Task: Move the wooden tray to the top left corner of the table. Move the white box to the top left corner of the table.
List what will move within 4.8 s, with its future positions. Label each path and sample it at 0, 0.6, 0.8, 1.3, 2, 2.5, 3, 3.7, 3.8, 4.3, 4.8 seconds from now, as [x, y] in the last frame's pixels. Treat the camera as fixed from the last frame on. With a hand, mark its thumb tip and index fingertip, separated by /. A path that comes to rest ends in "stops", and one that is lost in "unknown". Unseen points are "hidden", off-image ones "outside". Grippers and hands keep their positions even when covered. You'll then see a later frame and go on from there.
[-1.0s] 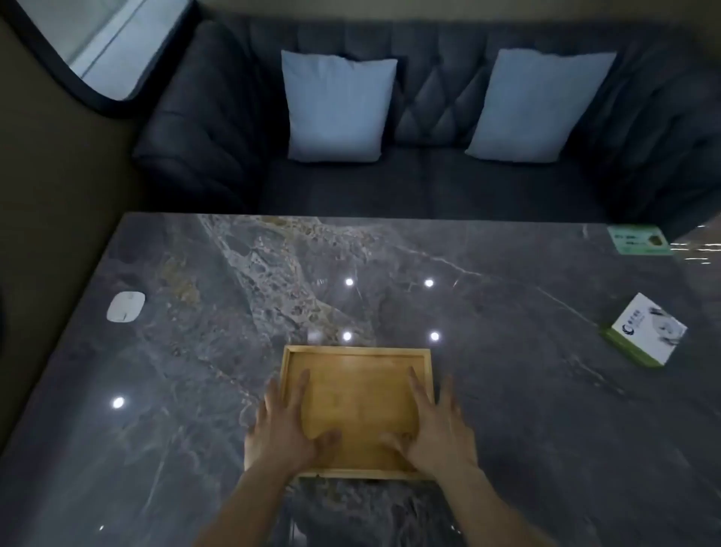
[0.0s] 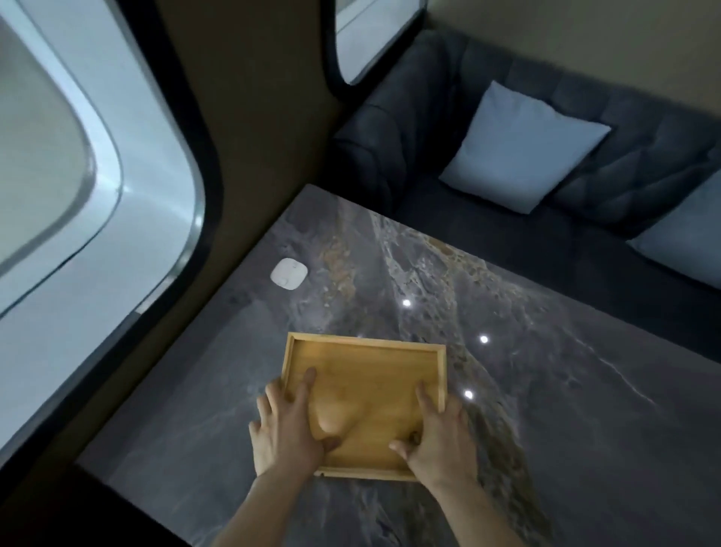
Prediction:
wooden tray: [364, 406] [248, 351] [224, 345] [181, 336] [171, 332] [175, 349] [235, 336] stops
white box with green sides: [458, 279] [458, 279] [458, 279] [458, 279] [458, 279] [458, 279] [458, 279] [458, 279] [458, 279] [458, 279] [611, 350]
left hand: [346, 434]/[309, 362] [198, 399]/[129, 369] [164, 394]/[89, 375] [108, 366]/[40, 367] [143, 354]/[93, 331] [151, 363]/[108, 344] [114, 346]/[62, 325] [229, 341]/[195, 288] [279, 345]/[250, 287] [643, 348]/[614, 283] [691, 374]/[684, 324]
right hand: [387, 437]/[423, 373] [234, 333]/[230, 279] [182, 317]/[173, 269] [106, 308]/[114, 260] [166, 318]/[144, 282] [178, 328]/[149, 288] [142, 335]/[158, 285] [293, 331]/[332, 270] [360, 328]/[398, 272] [665, 354]/outside [682, 356]/[705, 345]

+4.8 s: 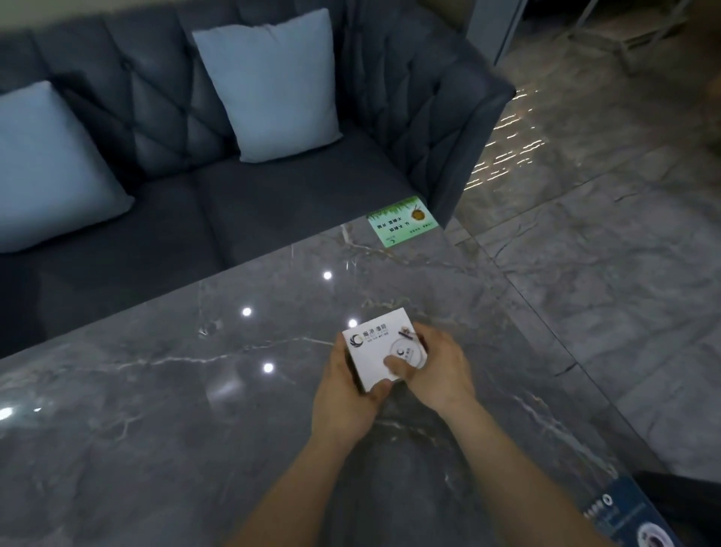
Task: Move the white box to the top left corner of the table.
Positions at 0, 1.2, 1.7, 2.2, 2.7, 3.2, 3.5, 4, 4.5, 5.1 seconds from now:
white box with green sides: [384, 350] [218, 403] outside outside outside outside outside outside outside outside
left hand: [389, 384]/[361, 335] [161, 467]/[136, 408] outside outside outside outside outside outside outside outside
right hand: [386, 360]/[406, 331] [192, 456]/[188, 400] outside outside outside outside outside outside outside outside

